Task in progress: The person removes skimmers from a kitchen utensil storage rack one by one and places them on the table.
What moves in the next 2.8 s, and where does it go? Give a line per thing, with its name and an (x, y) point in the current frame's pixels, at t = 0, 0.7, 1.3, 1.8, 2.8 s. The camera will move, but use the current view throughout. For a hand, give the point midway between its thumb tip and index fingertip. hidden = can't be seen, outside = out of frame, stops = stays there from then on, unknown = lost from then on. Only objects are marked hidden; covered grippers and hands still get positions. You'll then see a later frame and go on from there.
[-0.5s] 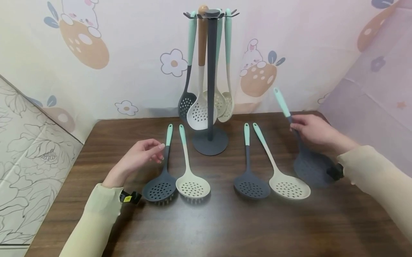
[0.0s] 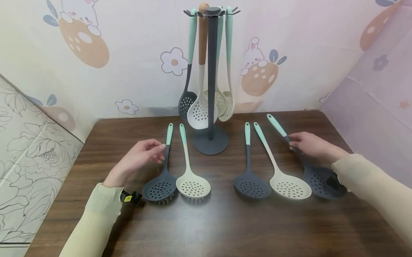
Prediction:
left hand: (170, 149) (169, 150) (170, 149) (172, 140) (200, 81)
right hand: (296, 143) (292, 148) (293, 147) (292, 138) (286, 136)

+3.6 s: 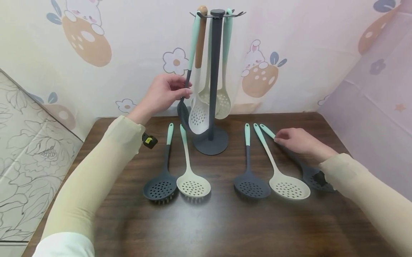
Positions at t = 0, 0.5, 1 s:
dark gray skimmer with mint handle: (187, 84) (184, 83) (179, 80)

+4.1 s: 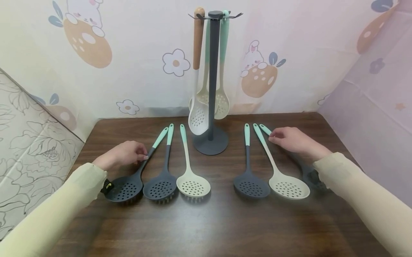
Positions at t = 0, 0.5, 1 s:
left hand: (151, 158) (153, 152) (158, 144)
right hand: (277, 139) (266, 113) (247, 81)

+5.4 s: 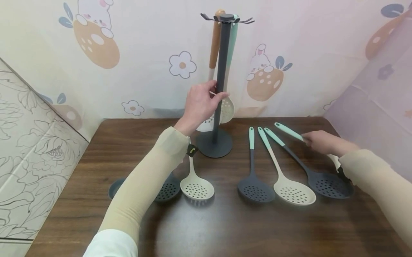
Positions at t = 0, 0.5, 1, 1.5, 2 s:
cream skimmer with mint handle: (321, 148) (318, 152) (316, 154) (315, 153) (302, 147)
right hand: (314, 140) (310, 148) (309, 148) (305, 144) unknown

